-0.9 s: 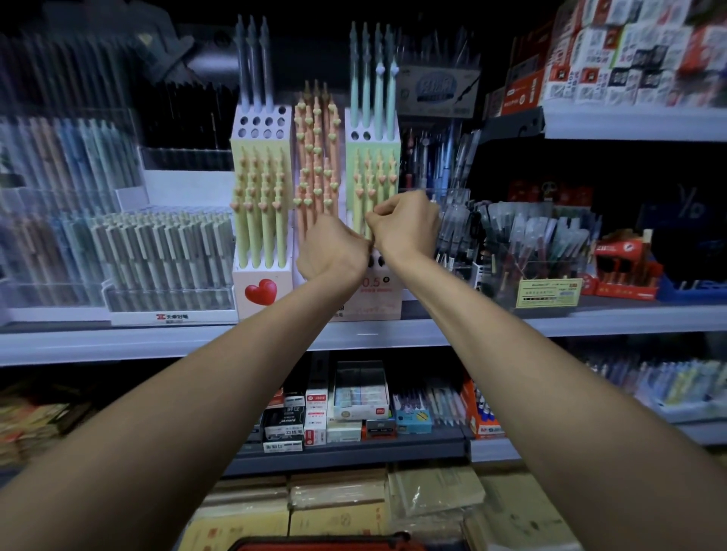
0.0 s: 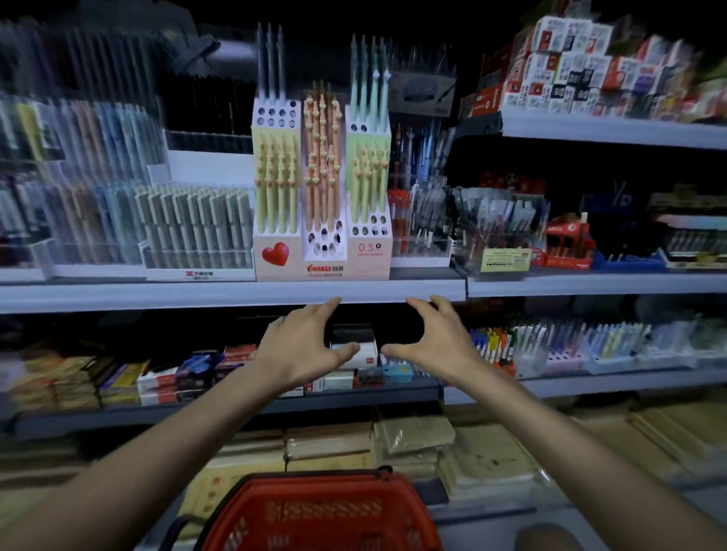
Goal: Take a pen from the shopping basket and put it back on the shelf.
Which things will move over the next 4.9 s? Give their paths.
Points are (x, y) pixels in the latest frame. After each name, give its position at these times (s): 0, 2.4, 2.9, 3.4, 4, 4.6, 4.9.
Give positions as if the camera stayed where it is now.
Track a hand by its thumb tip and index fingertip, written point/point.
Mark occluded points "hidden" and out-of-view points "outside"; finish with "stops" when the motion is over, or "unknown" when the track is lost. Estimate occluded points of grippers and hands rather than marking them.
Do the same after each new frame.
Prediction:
pale green pen: hidden hidden outside (335, 528) (338, 431) (371, 358) (390, 322)

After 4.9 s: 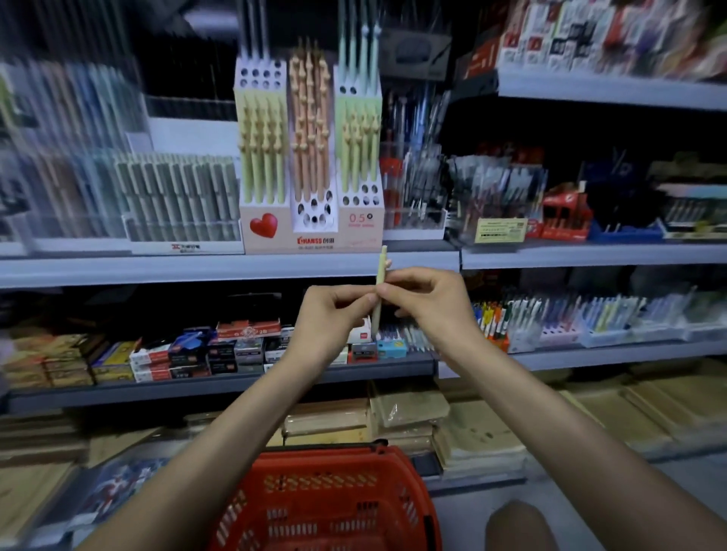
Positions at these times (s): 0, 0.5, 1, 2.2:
pale green pen: (379, 291) (384, 208) (369, 158) (367, 163)
left hand: (370, 298)/(379, 289) (377, 211)/(380, 211) (368, 156)/(370, 157) (359, 179)/(359, 187)
right hand: (381, 288)/(381, 282) (387, 199)/(387, 199) (369, 144)/(374, 143) (369, 161)/(369, 169)

